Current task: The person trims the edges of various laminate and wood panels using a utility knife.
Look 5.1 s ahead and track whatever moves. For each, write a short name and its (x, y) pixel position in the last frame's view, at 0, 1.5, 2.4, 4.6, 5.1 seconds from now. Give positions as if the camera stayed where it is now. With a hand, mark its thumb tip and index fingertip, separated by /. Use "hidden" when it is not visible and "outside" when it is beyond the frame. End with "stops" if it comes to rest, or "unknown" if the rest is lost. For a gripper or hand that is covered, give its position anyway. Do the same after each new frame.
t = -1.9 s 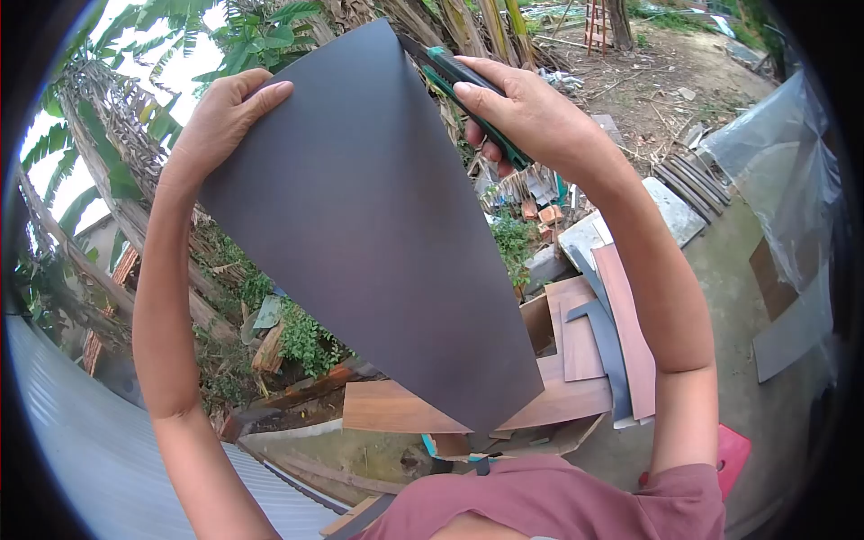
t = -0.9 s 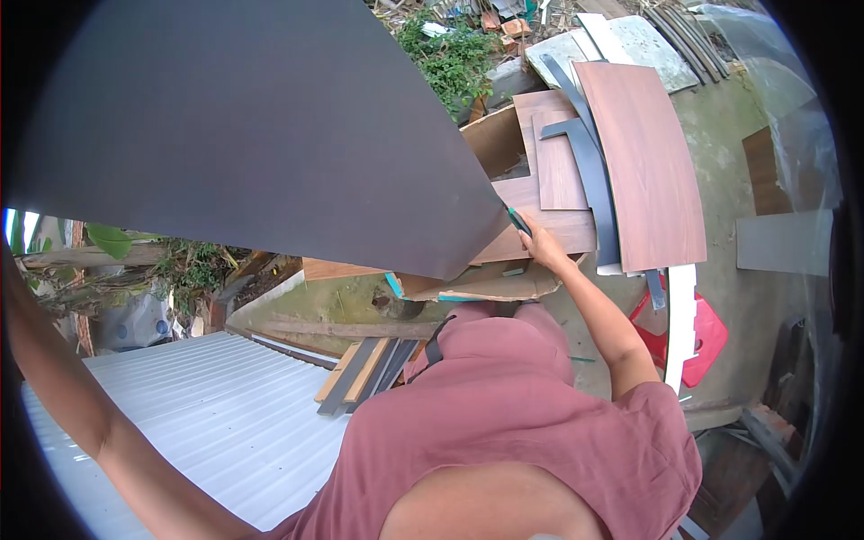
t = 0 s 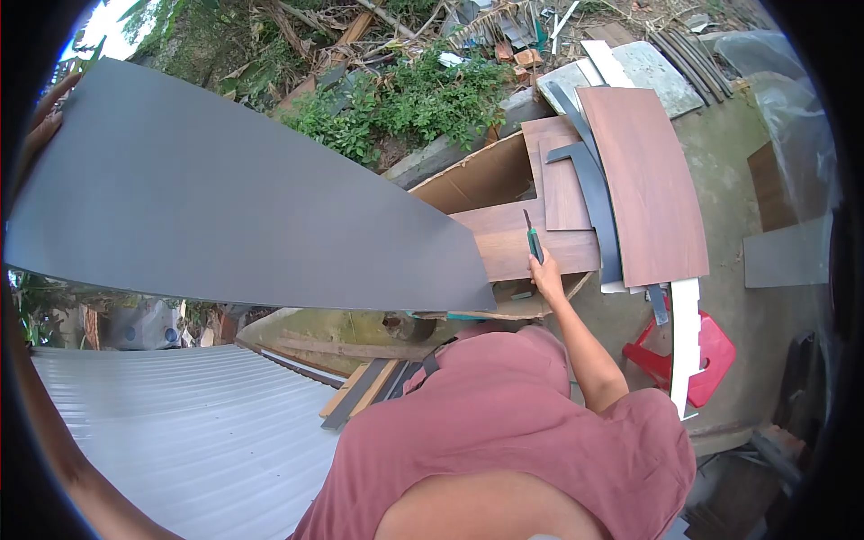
large dark gray laminate panel: (243, 209) (392, 292) (408, 314) hidden (117, 226)
green and black utility knife: (535, 243) (512, 243) (518, 293) hidden hidden
right hand: (532, 257)/(534, 246) (499, 254)/(507, 249) (508, 301)/(513, 306) unknown

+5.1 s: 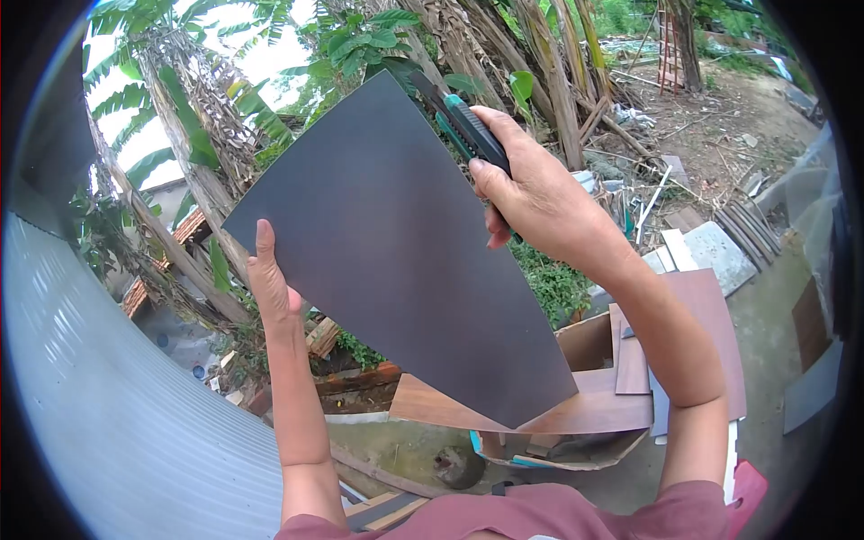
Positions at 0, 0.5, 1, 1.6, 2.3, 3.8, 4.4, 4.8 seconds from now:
large dark gray laminate panel: (405, 243) (410, 247) (407, 265) (405, 306) (380, 325) (400, 302) (408, 304) (458, 287)
green and black utility knife: (470, 135) (485, 109) (557, 277) (558, 331) (562, 349) (607, 370) (550, 348) (549, 339)
left hand: (264, 222)/(279, 211) (271, 212)/(284, 200) (281, 204)/(292, 193) (282, 216)/(273, 207) (261, 232)/(254, 219) (266, 214)/(264, 206) (437, 370)/(436, 358) (418, 324)/(431, 324)
right hand: (478, 167)/(477, 129) (497, 141)/(490, 104) (568, 297)/(564, 268) (569, 358)/(568, 319) (572, 372)/(572, 336) (593, 374)/(597, 373) (539, 351)/(547, 346) (541, 340)/(549, 345)

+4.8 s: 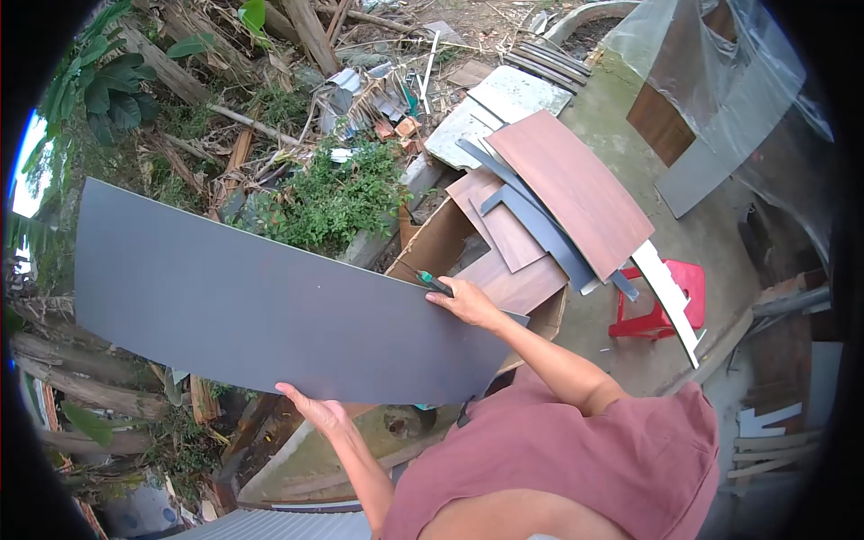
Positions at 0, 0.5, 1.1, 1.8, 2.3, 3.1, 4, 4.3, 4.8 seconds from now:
large dark gray laminate panel: (290, 310) (519, 174) (555, 180) (548, 194) (539, 190) (515, 197) stops
green and black utility knife: (435, 283) (604, 172) (619, 192) (616, 197) (599, 205) (452, 330) (465, 341) stops
left hand: (281, 384)/(289, 360) (478, 183)/(488, 182) (528, 187)/(534, 201) (545, 222)/(533, 235) (530, 272)/(529, 281) (470, 490)/(478, 488) (557, 478)/(562, 472) (552, 477)/(557, 471) (541, 490)/(546, 486)
right hand: (429, 293)/(437, 289) (600, 178)/(606, 182) (616, 196)/(624, 199) (612, 206)/(617, 200) (593, 213)/(604, 209) (457, 342)/(461, 333) (470, 350)/(480, 342) stops

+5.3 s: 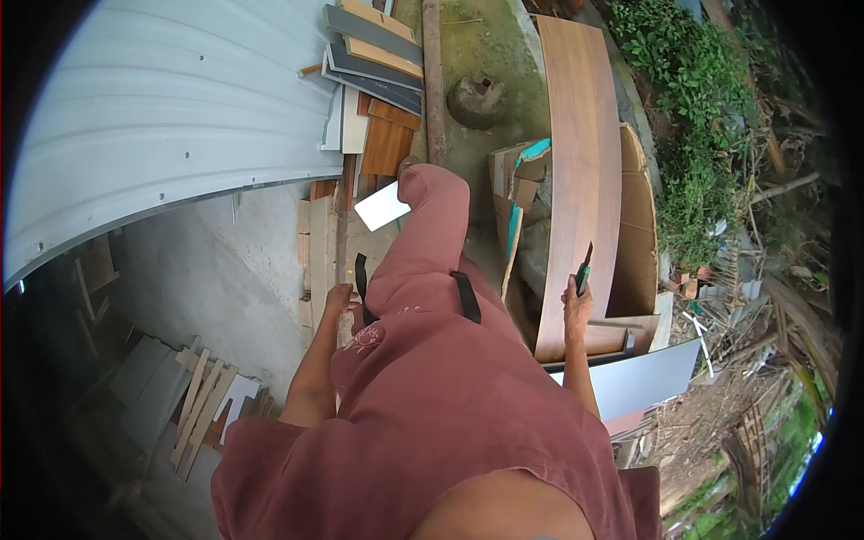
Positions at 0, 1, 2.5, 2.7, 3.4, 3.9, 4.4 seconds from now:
green and black utility knife: (582, 275) (527, 203) (501, 350) (523, 363) (670, 441) (622, 357) (587, 314)
narrow dark gray laminate plank: (373, 32) (372, 40) (690, 223) (683, 247) (670, 266) (662, 241) (660, 222)
left hand: (355, 285)/(353, 286) (339, 11)/(324, 24) (788, 342)/(790, 319) (761, 378)/(767, 360) (716, 424)/(729, 427) (728, 403)/(747, 396) (747, 377)/(765, 358)
right hand: (571, 276)/(570, 282) (512, 198)/(512, 209) (496, 348)/(496, 348) (515, 362)/(522, 362) (644, 435)/(673, 451) (601, 353)/(628, 366) (571, 314)/(593, 319)

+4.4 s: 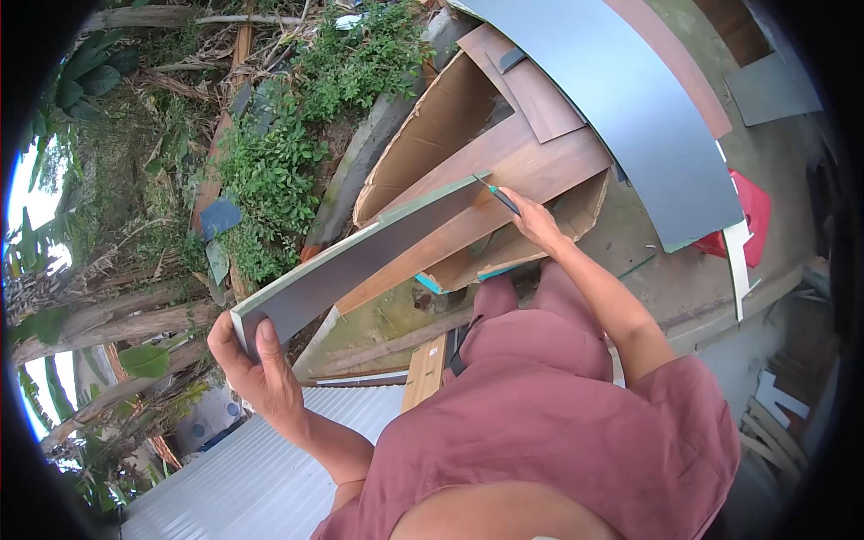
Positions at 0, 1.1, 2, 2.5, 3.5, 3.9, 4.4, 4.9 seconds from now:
green and black utility knife: (504, 198) hidden (609, 276) (628, 281) (627, 284) (632, 287) stops
narrow dark gray laminate plank: (358, 263) hidden (489, 253) (480, 264) (474, 291) (450, 294) (463, 290) (452, 310)

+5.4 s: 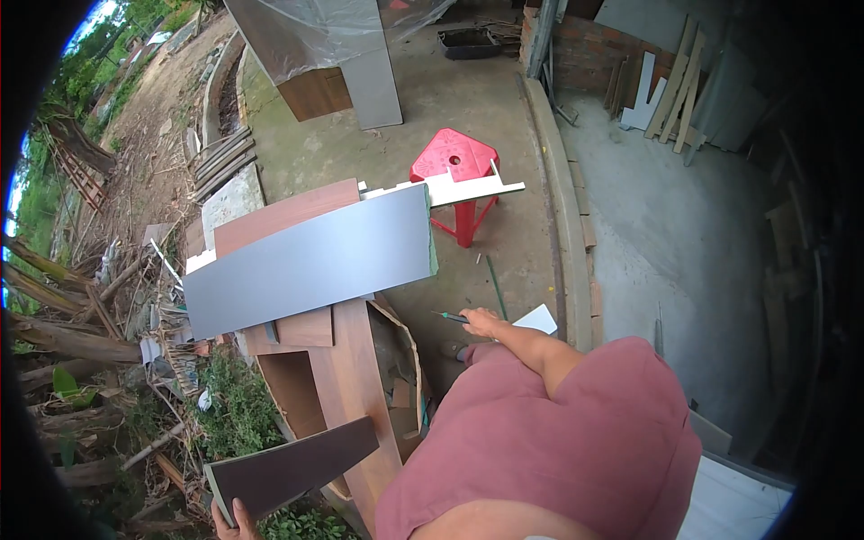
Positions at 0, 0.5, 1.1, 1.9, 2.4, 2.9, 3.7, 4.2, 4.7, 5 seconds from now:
green and black utility knife: (455, 317) (454, 313) (287, 417) (320, 407) (341, 369) (312, 387) (251, 475) (227, 450) (208, 368) (244, 462)
narrow dark gray laminate plank: (294, 467) (256, 467) (251, 476) (270, 485) (270, 469) (256, 494) (213, 469) (223, 464) (223, 462) (279, 445)
left hand: (239, 498)/(220, 491) (210, 502)/(206, 497) (243, 513)/(229, 508) (265, 536)/(252, 535) (257, 539)/(249, 539) (260, 539)/outside (228, 468)/(208, 471) (239, 465)/(217, 467) (240, 465)/(214, 464) (280, 431)/(251, 430)
right hand: (466, 326)/(463, 315) (463, 321)/(461, 309) (308, 425)/(279, 405) (342, 407)/(313, 401) (355, 367)/(336, 364) (326, 388)/(305, 382) (271, 444)/(233, 479) (241, 416)/(206, 452) (239, 357)/(203, 363) (250, 439)/(219, 435)

